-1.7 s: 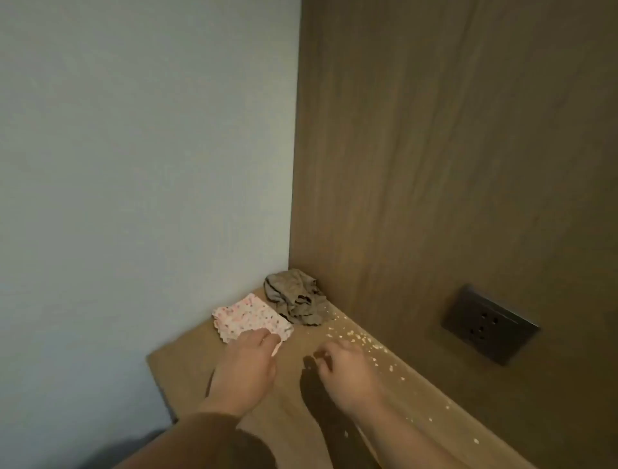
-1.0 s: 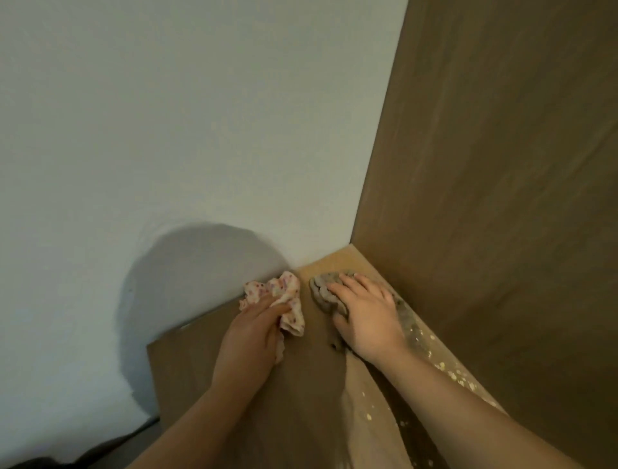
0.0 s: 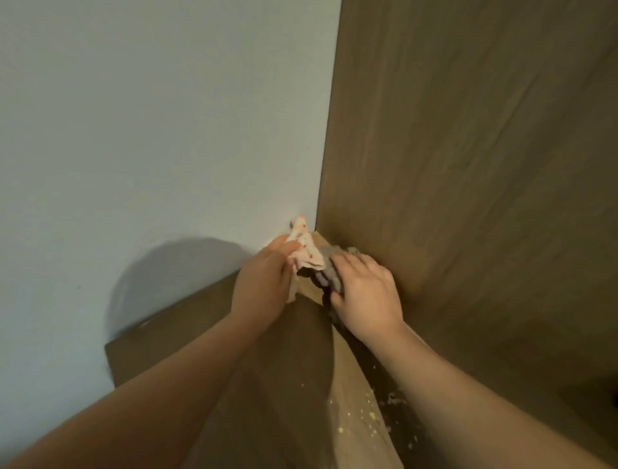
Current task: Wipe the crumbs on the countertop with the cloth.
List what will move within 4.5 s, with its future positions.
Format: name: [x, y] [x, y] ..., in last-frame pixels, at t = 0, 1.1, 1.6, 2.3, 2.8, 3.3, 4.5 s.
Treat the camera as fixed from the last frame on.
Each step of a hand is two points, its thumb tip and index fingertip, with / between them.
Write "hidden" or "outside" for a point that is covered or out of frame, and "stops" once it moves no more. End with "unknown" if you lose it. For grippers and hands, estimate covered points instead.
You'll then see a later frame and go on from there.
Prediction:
pink speckled cloth: [301, 250] [312, 277] stops
gray cleaning cloth: [334, 270] [382, 327] [299, 397] [209, 376] [152, 383] outside [286, 424]
left hand: [292, 256]/[298, 236] [230, 355]/[224, 308] [219, 355]/[226, 320] [158, 393]/[167, 364] [141, 420]/[145, 375] [127, 421]/[151, 359] [230, 407]/[217, 360]
right hand: [326, 281]/[326, 247] [381, 333]/[388, 298] [296, 427]/[290, 388] [209, 395]/[219, 368] [168, 386]/[158, 375] outside [273, 424]/[283, 378]

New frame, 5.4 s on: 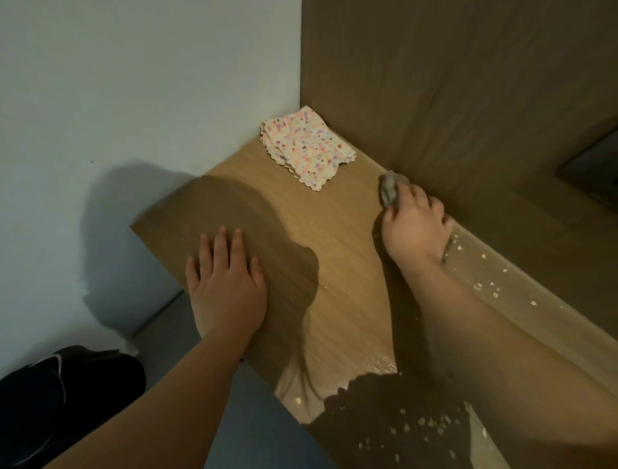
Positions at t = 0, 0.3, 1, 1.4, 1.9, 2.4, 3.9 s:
gray cleaning cloth: [393, 191] [405, 215] [338, 293] [394, 194] [360, 287] [368, 270] [312, 421]
left hand: [251, 254]/[233, 226] [252, 253]/[235, 226] [252, 254]/[234, 227] [251, 255]/[234, 228] [251, 254]/[233, 226] [253, 253]/[235, 224] [251, 303]/[248, 265]
right hand: [388, 205]/[396, 180] [400, 226]/[408, 195] [335, 304]/[323, 289] [391, 206]/[396, 187] [361, 293]/[345, 273] [374, 262]/[350, 246] [326, 428]/[295, 421]

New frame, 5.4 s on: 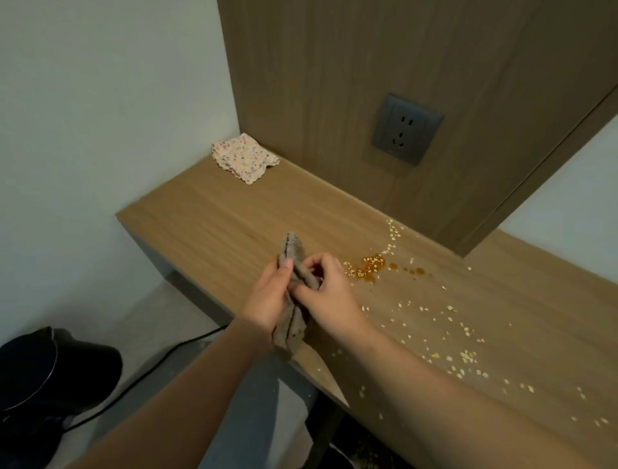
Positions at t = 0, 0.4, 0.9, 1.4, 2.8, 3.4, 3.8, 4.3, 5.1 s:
gray cleaning cloth: [293, 290] [255, 275] [356, 284] [343, 267] [355, 229] [409, 243] [398, 243] [418, 275] [301, 228]
oat crumbs: [396, 290] [396, 290] [389, 316] [428, 349] stops
left hand: [290, 263]/[301, 261] [304, 286]/[295, 254] [395, 289]/[390, 259] [358, 276]/[355, 253] [366, 239]/[357, 216] [424, 257]/[411, 232] [408, 261]/[404, 235] [414, 285]/[424, 259] [314, 237]/[299, 216]
right hand: [289, 279]/[296, 264] [368, 284]/[367, 265] [443, 294]/[450, 272] [443, 294]/[450, 271] [480, 290]/[493, 273] [531, 320]/[544, 301] [534, 320]/[545, 298] [533, 317]/[542, 296] [487, 313]/[496, 293]

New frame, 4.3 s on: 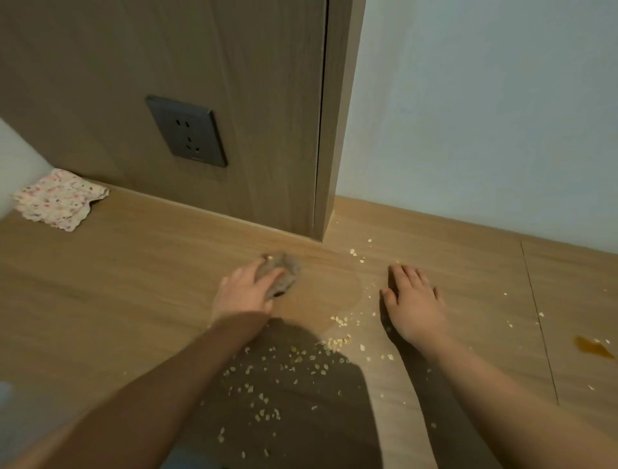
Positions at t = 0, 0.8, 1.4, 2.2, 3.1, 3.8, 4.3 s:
gray cleaning cloth: [275, 277] [139, 266] [126, 300] [258, 339] [111, 329] [96, 357] [232, 431]
oat crumbs: [304, 358] [304, 358] [304, 358] [275, 391] [270, 393] stops
left hand: [272, 288]/[279, 257] [157, 271]/[136, 252] [135, 315]/[125, 286] [245, 353]/[262, 317] [120, 349]/[107, 319] [112, 376]/[97, 346] [180, 363]/[194, 334]
right hand: [384, 282]/[393, 257] [344, 293]/[354, 268] [287, 302]/[291, 275] [294, 316]/[290, 283] [295, 318]/[290, 288] [281, 352]/[271, 326] [246, 365]/[255, 330]

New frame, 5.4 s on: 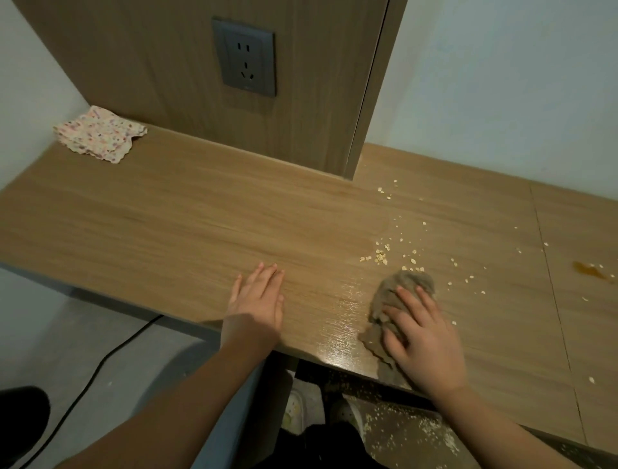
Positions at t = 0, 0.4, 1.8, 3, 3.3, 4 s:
gray cleaning cloth: [396, 314] [363, 306] [309, 290] [402, 267] [361, 252] [411, 204]
oat crumbs: [401, 259] [472, 299] stops
left hand: [279, 293]/[277, 280] [292, 288]/[283, 278] [276, 274]/[275, 258] [292, 249]/[288, 227] [313, 226]/[312, 206] [323, 218]/[315, 196]
right hand: [383, 328]/[385, 315] [343, 335]/[344, 314] [306, 310]/[298, 282] [392, 270]/[397, 250] [355, 260]/[351, 242] [404, 204]/[405, 189]

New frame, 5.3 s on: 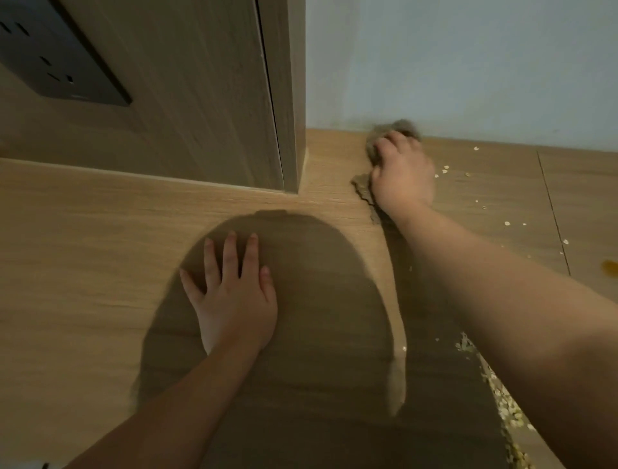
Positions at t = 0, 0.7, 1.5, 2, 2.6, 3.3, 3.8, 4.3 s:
gray cleaning cloth: [386, 153] [468, 230] [375, 324] [391, 366] [581, 426] outside [565, 392] [537, 325]
oat crumbs: [504, 401] [504, 401] [504, 401] [504, 401] [552, 350] outside stops
left hand: [263, 264]/[248, 227] [263, 265]/[251, 233] [313, 315]/[305, 272] [324, 354]/[322, 307] [350, 382]/[337, 334] [436, 374]/[425, 325] [441, 331]/[425, 287] [434, 328]/[424, 285]
right hand: [379, 164]/[378, 141] [458, 240]/[467, 208] [362, 374]/[353, 336] [379, 423]/[367, 377] [558, 461]/[552, 414] [600, 463]/[597, 407] [546, 430]/[539, 387] [526, 346]/[521, 309]

